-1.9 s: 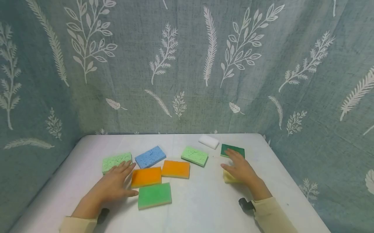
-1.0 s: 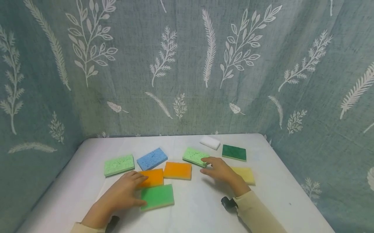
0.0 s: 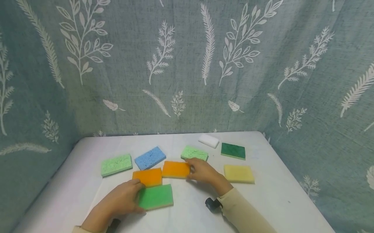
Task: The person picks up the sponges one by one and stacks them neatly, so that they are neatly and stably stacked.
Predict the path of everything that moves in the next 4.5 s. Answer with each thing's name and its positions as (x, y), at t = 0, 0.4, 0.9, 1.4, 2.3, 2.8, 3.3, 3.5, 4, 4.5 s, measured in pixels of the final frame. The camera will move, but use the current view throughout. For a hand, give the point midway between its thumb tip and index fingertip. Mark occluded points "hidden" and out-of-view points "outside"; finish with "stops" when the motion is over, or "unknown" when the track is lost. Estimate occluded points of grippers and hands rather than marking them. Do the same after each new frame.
orange sponge: (176, 170) (180, 171) (186, 178) (189, 185) (186, 192) stops
bright green sponge: (156, 197) (157, 195) (158, 182) (169, 178) (181, 182) (183, 183) (185, 183) (185, 183) (185, 183) (186, 186)
left hand: (142, 199) (144, 196) (145, 185) (156, 179) (167, 182) (169, 183) (170, 184) (169, 184) (168, 182) (151, 179)
right hand: (181, 168) (184, 168) (191, 175) (191, 180) stops

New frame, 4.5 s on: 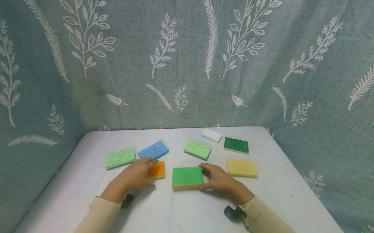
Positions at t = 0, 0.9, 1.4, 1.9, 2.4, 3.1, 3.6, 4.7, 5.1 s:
orange sponge: (156, 170) (151, 171) (158, 169) (158, 164) (172, 165) (185, 169) (187, 172) stops
left hand: (153, 173) (141, 172) (147, 170) (148, 166) (160, 166) (173, 169) (176, 171) (176, 170) (163, 159)

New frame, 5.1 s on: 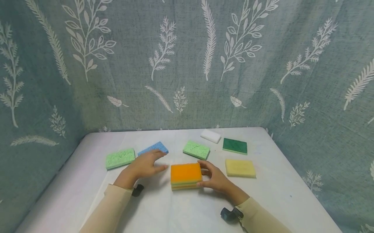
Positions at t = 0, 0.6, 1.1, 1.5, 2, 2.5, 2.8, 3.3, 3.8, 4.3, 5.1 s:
blue sponge: (154, 148) (154, 148) (156, 151) (155, 152) (158, 153) (160, 153) (163, 154) (169, 155) (175, 159) (181, 162) (185, 168)
left hand: (162, 159) (150, 154) (147, 155) (146, 156) (150, 155) (152, 154) (155, 156) (160, 157) (166, 160) (172, 164) (175, 169)

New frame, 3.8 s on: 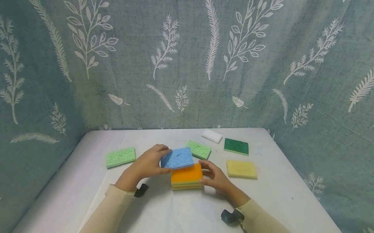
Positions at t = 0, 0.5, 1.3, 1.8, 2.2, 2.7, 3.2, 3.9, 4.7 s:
blue sponge: (177, 159) (183, 163) (186, 168) stops
left hand: (167, 160) (174, 164) (176, 168) (177, 169) (176, 169) (177, 170) (176, 169) (154, 159) (132, 155)

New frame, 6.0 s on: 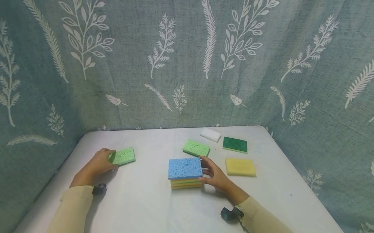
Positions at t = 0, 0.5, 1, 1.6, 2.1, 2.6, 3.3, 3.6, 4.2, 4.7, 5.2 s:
light green porous sponge: (122, 157) (126, 157) (133, 156) (142, 154) (149, 153) (155, 153) (165, 156) (171, 158) (178, 160) (183, 163) (185, 165)
left hand: (113, 159) (119, 158) (125, 157) (135, 155) (141, 154) (147, 155) (157, 157) (162, 159) (170, 161) (174, 164) (177, 165)

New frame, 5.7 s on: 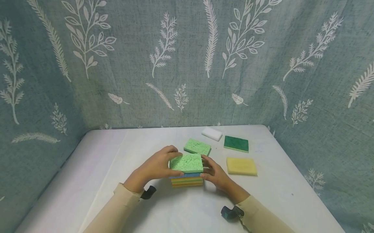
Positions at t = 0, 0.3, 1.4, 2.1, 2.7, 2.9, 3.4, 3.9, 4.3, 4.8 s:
right hand: (196, 164) (196, 164) (196, 164) (196, 164) (199, 165) (203, 167) (222, 164) (236, 165) (237, 167) (235, 163)

